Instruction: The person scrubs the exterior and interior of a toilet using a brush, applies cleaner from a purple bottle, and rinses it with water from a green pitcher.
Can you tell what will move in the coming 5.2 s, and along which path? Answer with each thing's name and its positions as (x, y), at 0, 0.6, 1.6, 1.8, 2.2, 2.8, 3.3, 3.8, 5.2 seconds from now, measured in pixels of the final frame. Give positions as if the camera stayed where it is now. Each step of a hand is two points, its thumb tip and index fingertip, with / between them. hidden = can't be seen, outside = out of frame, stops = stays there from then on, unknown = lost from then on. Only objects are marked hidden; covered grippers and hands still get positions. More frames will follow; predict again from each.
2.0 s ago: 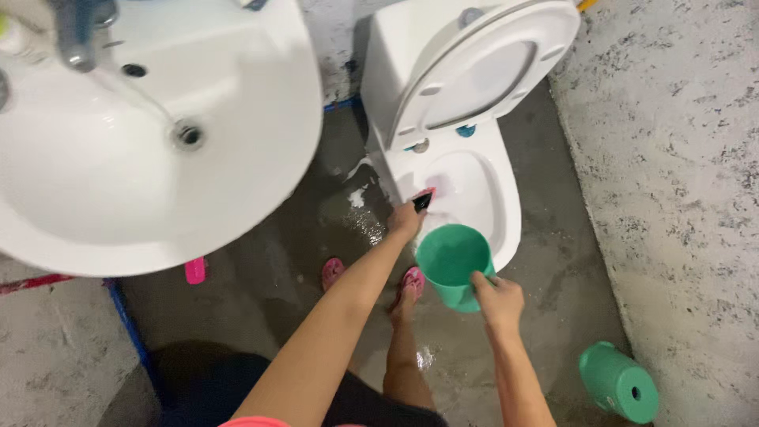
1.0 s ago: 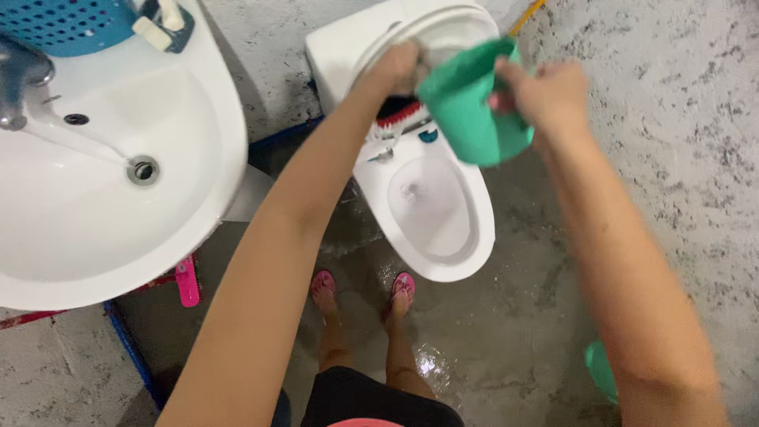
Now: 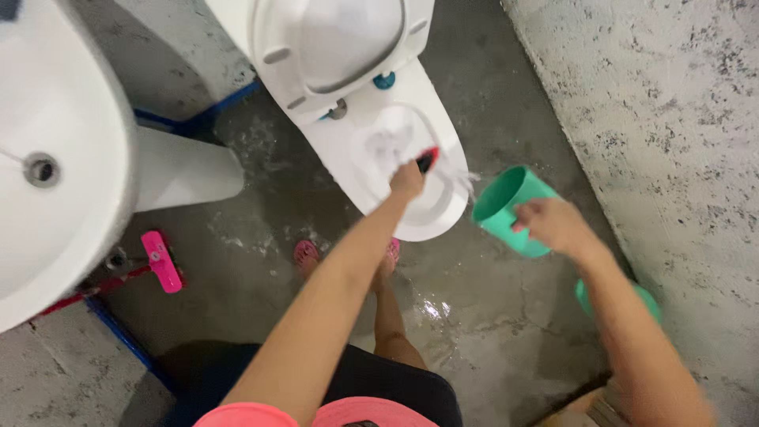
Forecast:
green plastic pitcher: (517, 210) (500, 217) (361, 230) (358, 230) (325, 228) (286, 220) (231, 245) (202, 318) (251, 397)
red and black scrub brush: (426, 160) (421, 194) outside outside (12, 147) outside (22, 172) stops
left hand: (423, 172)/(415, 169) (415, 200)/(409, 197) outside outside (36, 152)/(19, 138) (6, 156)/(6, 148) outside outside outside
right hand: (518, 208)/(519, 224) (448, 246)/(467, 253) (342, 260)/(370, 257) (339, 257)/(371, 264) (309, 250)/(342, 261) (277, 246)/(312, 254) (228, 276)/(266, 273) (204, 341)/(237, 319) (269, 408)/(274, 396)

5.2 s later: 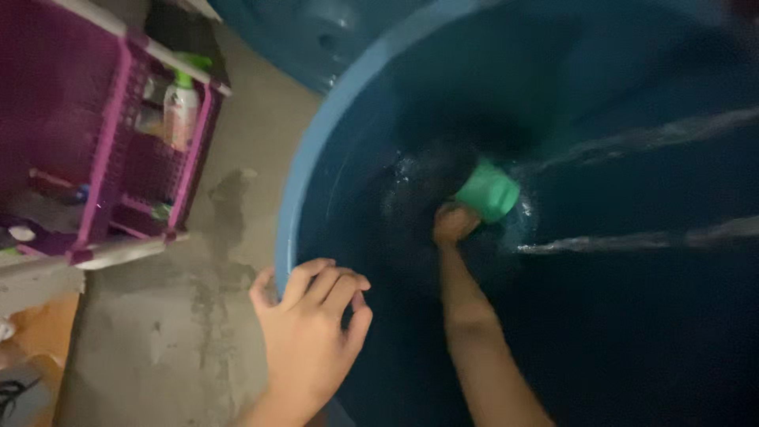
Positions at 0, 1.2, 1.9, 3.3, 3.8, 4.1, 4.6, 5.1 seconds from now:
green plastic pitcher: (487, 192) outside outside hidden outside outside outside outside
left hand: (359, 299)/(360, 288) outside outside outside outside unknown
right hand: (454, 198)/(458, 209) outside outside unknown

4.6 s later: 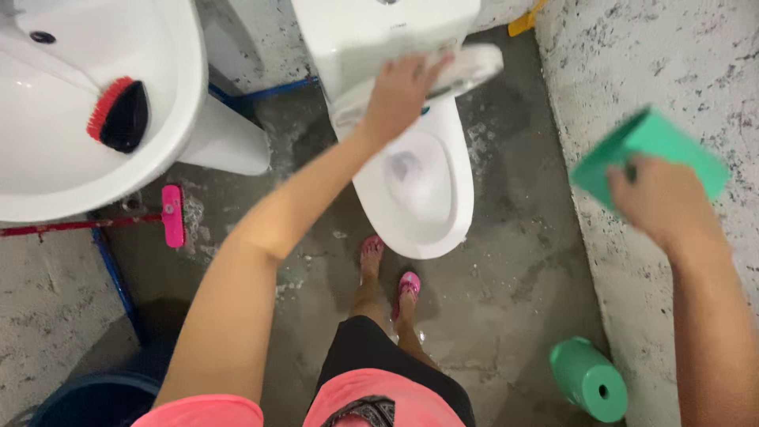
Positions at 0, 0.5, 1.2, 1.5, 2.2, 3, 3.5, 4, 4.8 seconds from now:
green plastic pitcher: (649, 164) (607, 273) (529, 320) (486, 289) (496, 251) (493, 206) (520, 305) (452, 313) outside
white toilet seat: (417, 90) (425, 92) (432, 120) (432, 120) (432, 120) (432, 120) (458, 173) (475, 252) (475, 252)
white toilet lid: (417, 81) (426, 73) (424, 39) stops
left hand: (420, 82)/(447, 52) (433, 75)/(435, 21) outside (375, 6)/(378, 4) outside outside (444, 236)/(443, 210) (351, 290)/(341, 279) outside
right hand: (612, 168)/(631, 174) (589, 278)/(598, 282) (514, 331)/(521, 343) (490, 312)/(487, 318) (490, 281)/(492, 290) (496, 235)/(488, 237) (528, 318)/(521, 326) (459, 331)/(481, 320) outside

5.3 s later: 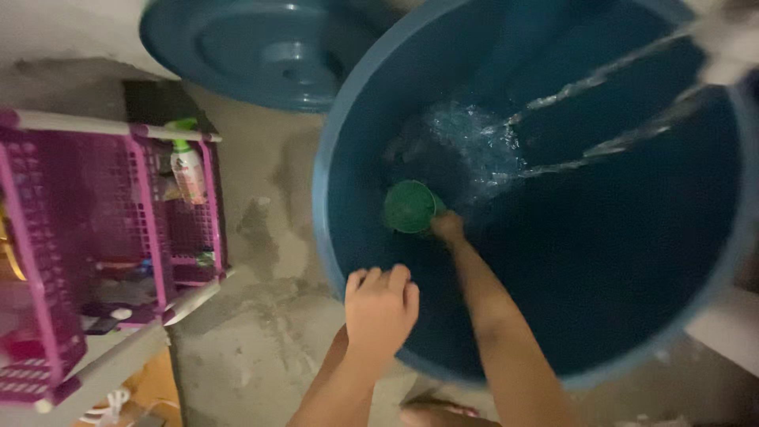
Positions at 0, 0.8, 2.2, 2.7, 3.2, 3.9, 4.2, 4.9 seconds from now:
green plastic pitcher: (412, 208) outside outside outside outside outside outside outside
left hand: (407, 281)/(406, 277) (560, 308)/(551, 302) outside outside unknown
right hand: (429, 216)/(435, 218) outside outside outside outside outside outside outside

